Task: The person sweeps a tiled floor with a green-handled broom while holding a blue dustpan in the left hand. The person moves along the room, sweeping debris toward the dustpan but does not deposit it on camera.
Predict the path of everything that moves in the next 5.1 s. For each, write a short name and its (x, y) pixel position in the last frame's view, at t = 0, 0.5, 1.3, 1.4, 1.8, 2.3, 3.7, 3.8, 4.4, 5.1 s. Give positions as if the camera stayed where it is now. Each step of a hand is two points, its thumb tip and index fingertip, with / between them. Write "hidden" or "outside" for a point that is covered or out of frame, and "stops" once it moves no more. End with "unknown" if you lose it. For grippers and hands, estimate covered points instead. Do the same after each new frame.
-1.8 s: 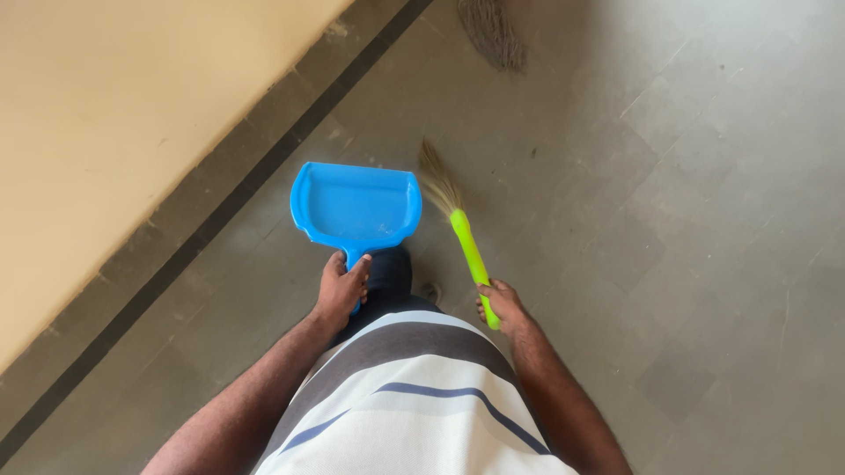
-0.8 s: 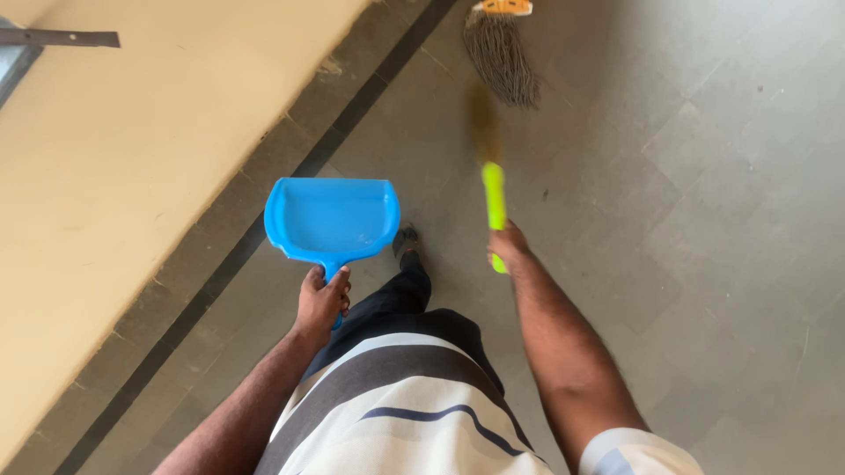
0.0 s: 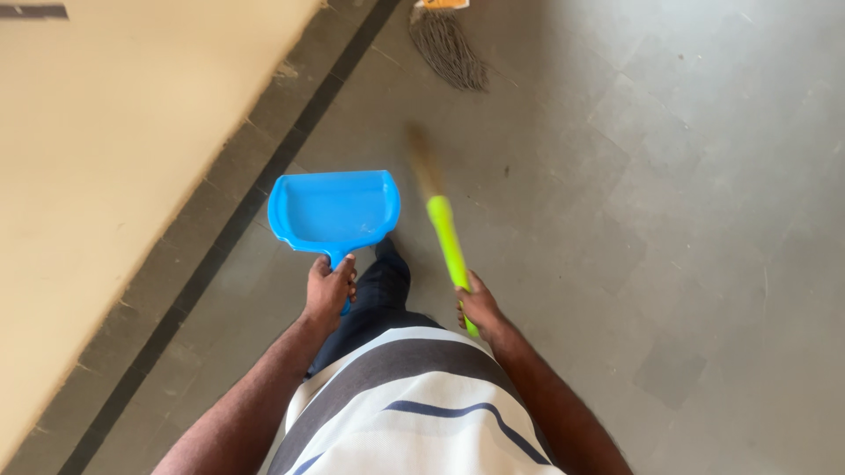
blue dustpan: (334, 216) (323, 322) (244, 417) (229, 440) outside outside outside outside outside outside
green-handled broom: (442, 222) (526, 340) (326, 403) (340, 406) (454, 400) (308, 460) outside outside outside outside
left hand: (352, 258)/(346, 265) (342, 359)/(336, 367) (274, 450)/(270, 458) (260, 474)/outside outside outside outside outside outside outside
right hand: (457, 289)/(467, 268) (517, 374)/(516, 377) (389, 438)/(384, 415) (395, 444)/(388, 426) (452, 444)/(452, 443) outside outside outside outside outside

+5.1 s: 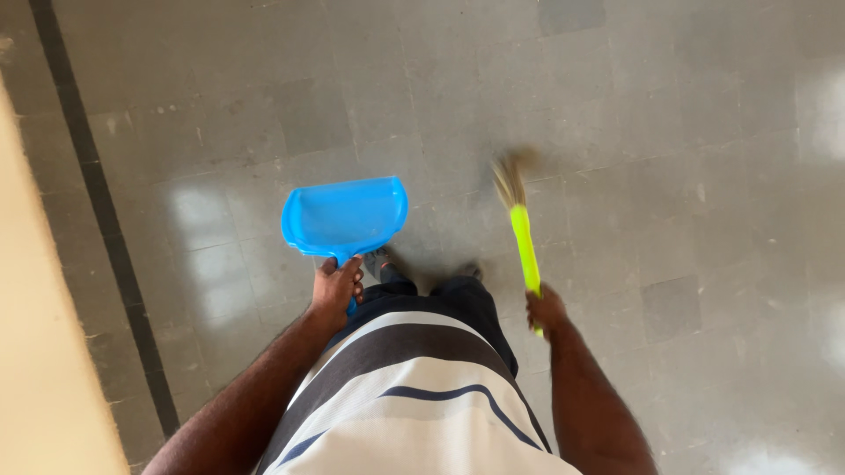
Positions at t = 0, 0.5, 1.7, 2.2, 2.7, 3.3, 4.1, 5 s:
blue dustpan: (345, 222) (366, 207) (413, 216) (389, 216) (353, 232) (234, 144) (168, 119) (96, 6)
green-handled broom: (522, 228) (613, 256) (557, 151) (462, 130) (510, 71) (325, 118) (222, 42) outside
left hand: (358, 258)/(352, 264) (393, 239)/(390, 250) (453, 235)/(450, 244) (444, 226)/(436, 237) (406, 232)/(402, 245) (290, 157)/(292, 170) (221, 122)/(225, 137) (149, 16)/(158, 34)
right hand: (524, 287)/(525, 292) (586, 286)/(587, 297) (606, 188)/(609, 191) (555, 161)/(547, 143) (546, 116)/(552, 122) (405, 118)/(410, 122) (326, 52)/(320, 34) outside

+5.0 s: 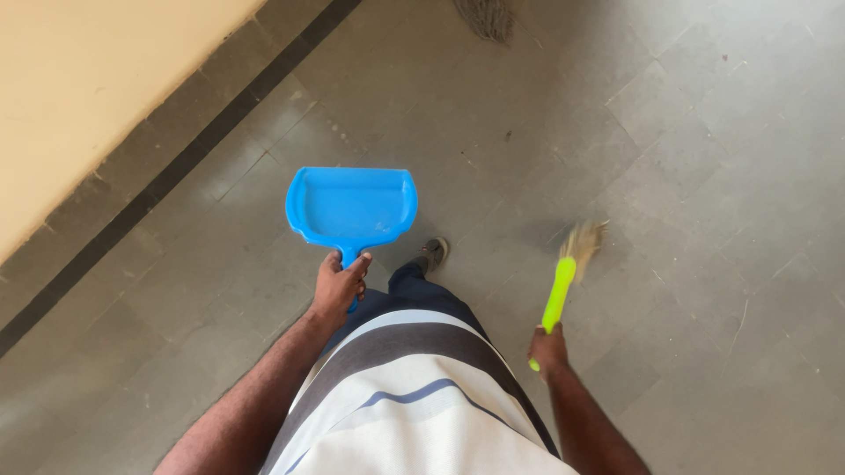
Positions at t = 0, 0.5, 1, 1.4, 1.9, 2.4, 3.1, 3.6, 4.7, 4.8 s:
blue dustpan: (351, 211) (271, 239) (179, 252) (200, 235) (246, 216) (257, 251) (212, 365) (159, 392) outside outside
green-handled broom: (564, 274) (348, 250) (364, 224) (443, 255) (294, 264) (454, 343) (372, 454) (302, 382) (269, 418) (241, 403)
left hand: (368, 256)/(360, 261) (294, 280)/(287, 287) (204, 291)/(199, 298) (218, 278)/(214, 282) (251, 263)/(245, 264) (257, 296)/(248, 295) (209, 413)/(199, 410) (164, 438)/(157, 439) outside outside
right hand: (538, 321)/(544, 320) (374, 284)/(377, 256) (373, 282)/(378, 275) (411, 294)/(416, 296) (329, 320)/(341, 308) (422, 394)/(423, 395) outside outside outside outside/(252, 464)

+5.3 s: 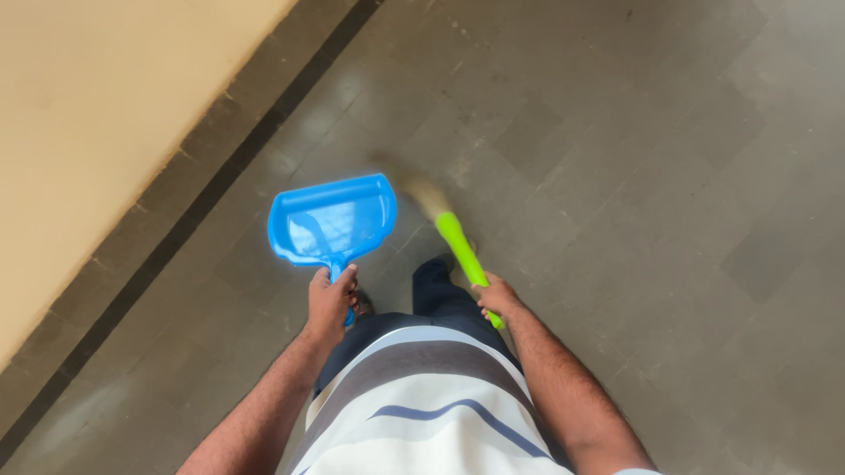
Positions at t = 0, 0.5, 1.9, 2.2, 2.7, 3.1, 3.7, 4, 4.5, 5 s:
blue dustpan: (333, 223) (369, 172) outside outside outside outside outside outside outside outside
green-handled broom: (450, 231) (569, 164) (647, 25) outside outside outside outside outside outside outside
left hand: (353, 270)/(346, 277) (398, 222)/(387, 230) outside outside outside outside outside outside outside outside
right hand: (471, 286)/(476, 271) (554, 232)/(556, 233) (644, 63)/(638, 72) outside/(728, 0) outside outside outside outside outside outside

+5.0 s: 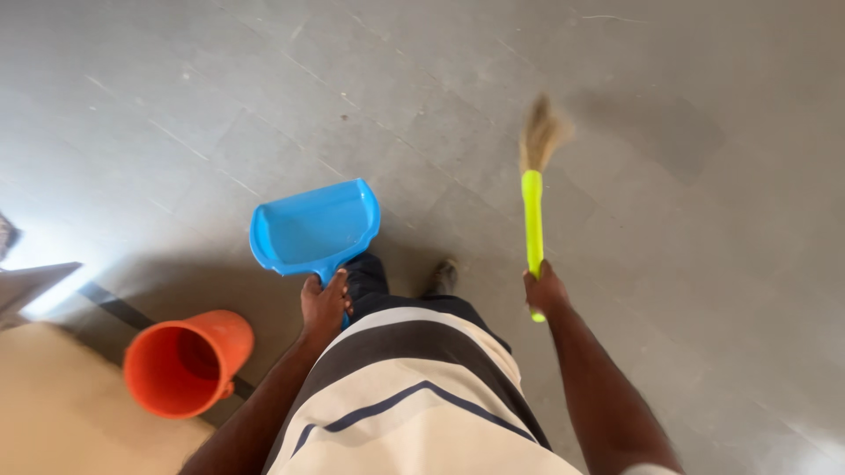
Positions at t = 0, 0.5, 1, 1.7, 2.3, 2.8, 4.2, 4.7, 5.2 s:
blue dustpan: (316, 232) (218, 187) (232, 161) (290, 84) (416, 1) outside (787, 2) outside (800, 16)
green-handled broom: (532, 195) (297, 218) (474, 182) (367, 99) (624, 139) (555, 147) (737, 183) (693, 120) (748, 219)
left hand: (342, 270)/(335, 281) (249, 228)/(243, 237) (250, 207)/(244, 214) (303, 135)/(294, 145) (410, 51)/(399, 59) outside (748, 12)/(733, 9) (723, 7)/(712, 4) (762, 29)/(752, 27)
right hand: (524, 265)/(537, 260) (323, 246)/(320, 221) (456, 210)/(464, 210) (377, 140)/(385, 127) (580, 166)/(591, 171) (531, 170)/(523, 172) (666, 187)/(671, 213) (661, 129)/(658, 143) (688, 230)/(691, 248)

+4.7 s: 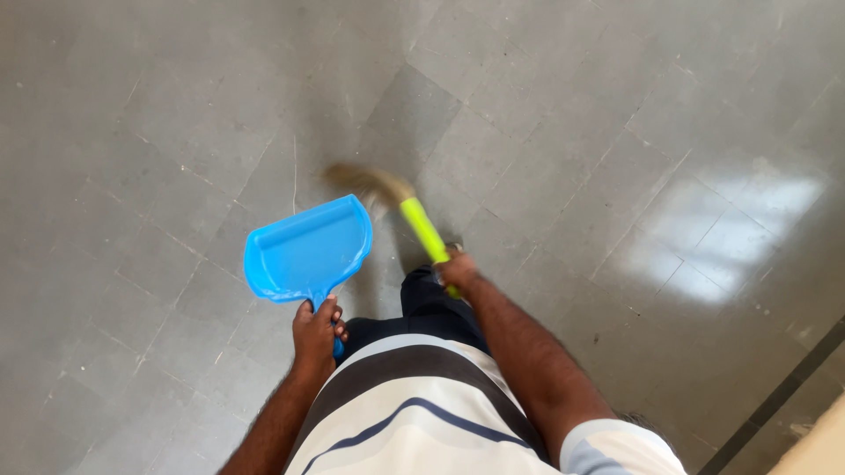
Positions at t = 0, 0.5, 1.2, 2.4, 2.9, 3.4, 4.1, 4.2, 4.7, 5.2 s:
blue dustpan: (309, 252) (335, 216) (424, 53) (520, 4) (616, 15) (741, 38) outside outside outside outside
green-handled broom: (415, 215) (527, 173) (594, 141) (590, 301) (630, 153) (688, 277) (736, 180) (790, 159) (812, 354) outside
left hand: (334, 297)/(331, 304) (353, 261)/(350, 266) (408, 104)/(398, 111) (488, 43)/(477, 45) (585, 54)/(572, 57) (697, 73)/(683, 72) (839, 83)/(823, 79) outside outside outside
right hand: (429, 262)/(438, 244) (544, 261)/(558, 237) (535, 231)/(561, 235) (511, 303)/(510, 312) (595, 205)/(589, 215) (594, 311)/(620, 325) (699, 227)/(685, 238) (743, 215)/(760, 229) (734, 336)/(723, 343) (833, 330)/(827, 339)

